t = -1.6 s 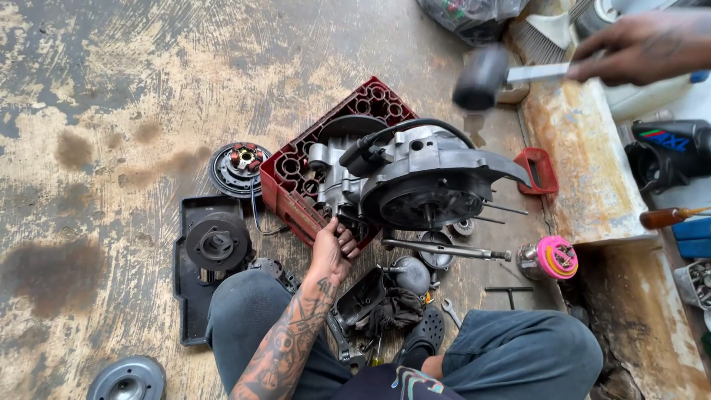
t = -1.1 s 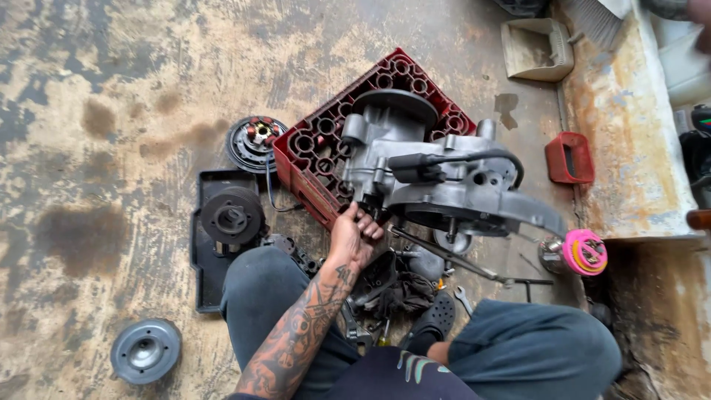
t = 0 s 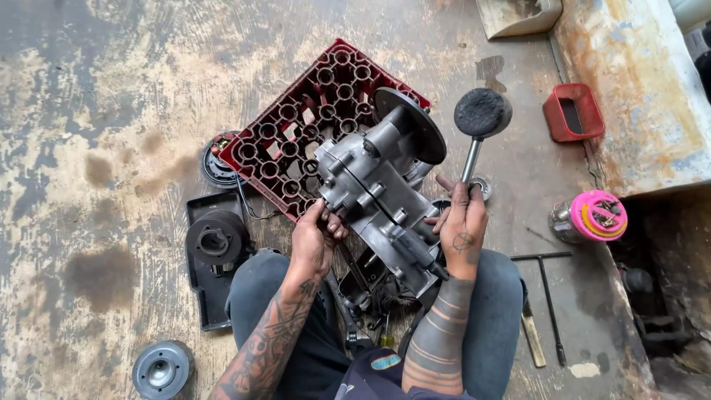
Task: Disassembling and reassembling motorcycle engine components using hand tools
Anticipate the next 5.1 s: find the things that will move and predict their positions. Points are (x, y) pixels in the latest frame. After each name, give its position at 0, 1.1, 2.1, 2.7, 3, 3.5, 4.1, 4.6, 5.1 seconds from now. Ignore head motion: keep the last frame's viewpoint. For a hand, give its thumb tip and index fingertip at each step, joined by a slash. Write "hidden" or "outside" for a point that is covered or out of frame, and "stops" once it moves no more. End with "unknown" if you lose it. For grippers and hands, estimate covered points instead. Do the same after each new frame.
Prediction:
grey metal engine crankcase: (380, 194) (383, 196) (403, 218) (399, 218) (393, 224) (371, 201) (333, 185) (304, 175) (306, 158)
black rubber mallet with metal handle: (479, 130) (467, 130) outside hidden hidden hidden hidden hidden hidden
red plastic bottle crate: (317, 128) (317, 128) (317, 128) (317, 128) (317, 128) (317, 128) (317, 128) (309, 189) (314, 196)
left hand: (317, 199)/(321, 217) (398, 246)/(379, 250) (379, 246)/(389, 244) (370, 239)/(382, 237) (365, 233)/(383, 230) (318, 177)/(356, 182) (307, 261)/(304, 256) (344, 248)/(308, 241) (361, 244)/(334, 242)
right hand: (463, 182)/(450, 195) (450, 187)/(432, 181) outside (481, 354)/(537, 333) (408, 346)/(452, 302) (445, 255)/(442, 228) (394, 196)/(367, 165) (317, 138)/(309, 101) (356, 108)/(320, 72)

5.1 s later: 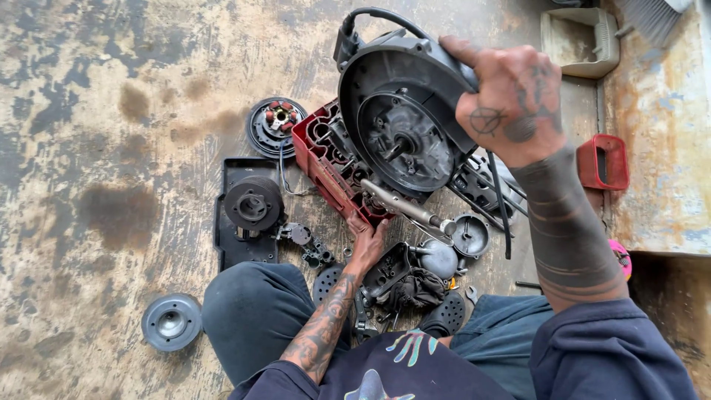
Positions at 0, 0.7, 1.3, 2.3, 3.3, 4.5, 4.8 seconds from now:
grey metal engine crankcase: (411, 117) (432, 113) (450, 76) (485, 79) (451, 116) (409, 140) (399, 143)
red plastic bottle crate: (350, 161) (406, 142) (406, 142) (406, 142) (406, 182) (351, 188) (351, 188)
left hand: (387, 218)/(359, 210) (392, 63)/(373, 23) (386, 69)/(349, 58) (439, 111)/(420, 44) (410, 101)/(387, 101) (407, 159)/(397, 147) (403, 153)/(395, 146)
right hand: (473, 80)/(448, 34) (487, 107)/(452, 51) (497, 80)/(467, 57) (601, 122)/(613, 110) (516, 153)/(507, 154) (552, 217)/(555, 206) (553, 217)/(549, 212)

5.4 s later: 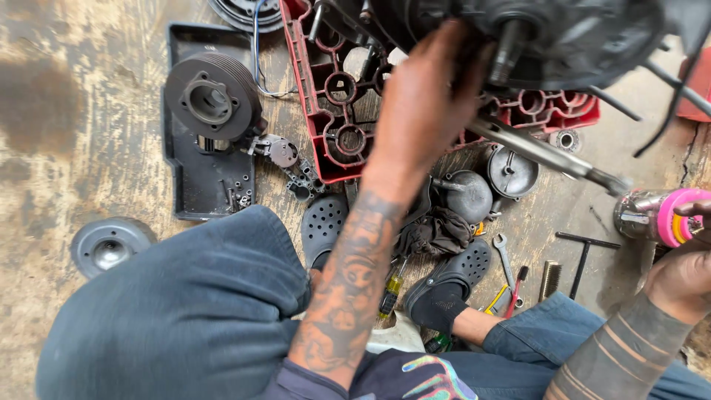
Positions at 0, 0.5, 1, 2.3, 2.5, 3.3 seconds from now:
grey metal engine crankcase: (517, 36) (623, 93) (635, 33) (659, 93) (689, 113) (631, 123)
left hand: (472, 54)/(471, 36) (426, 86)/(396, 5) (424, 30)/outside (416, 97)/(394, 127) (441, 133)/(412, 155) (400, 210)/(385, 199)
right hand: outside/(698, 211) outside unknown

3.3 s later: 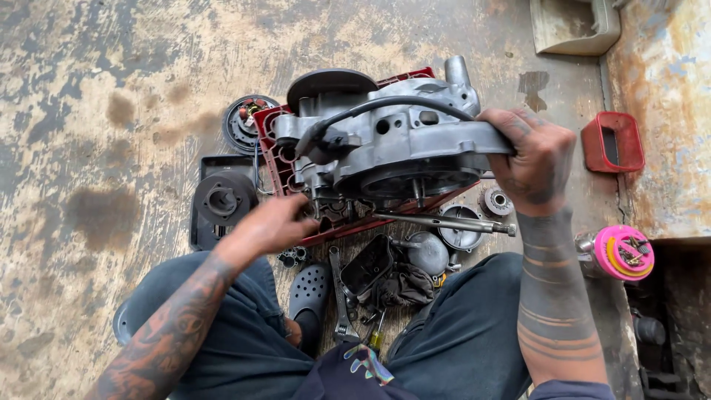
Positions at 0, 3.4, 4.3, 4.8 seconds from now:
grey metal engine crankcase: (389, 142) (420, 136) (420, 127) (426, 132)
left hand: (311, 217)/(308, 218) (374, 113)/(389, 74) (408, 73)/(399, 64) unknown
right hand: (483, 128)/(478, 121) outside (510, 186)/(511, 195) (513, 169)/(513, 181)

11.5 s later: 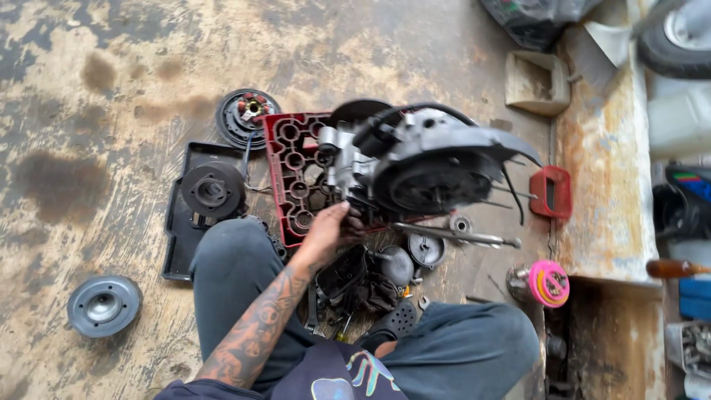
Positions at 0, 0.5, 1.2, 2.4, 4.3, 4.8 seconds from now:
grey metal engine crankcase: (422, 164) (433, 142) (426, 143) (423, 145) (421, 146) (405, 131)
black rubber mallet with metal handle: hidden (621, 59) (438, 84) (431, 5) hidden hidden
left hand: (344, 202)/(356, 209) (365, 184)/(372, 195) (365, 184)/(373, 194) (366, 189)/(370, 200) (361, 192)/(362, 204) (349, 188)/(340, 205)

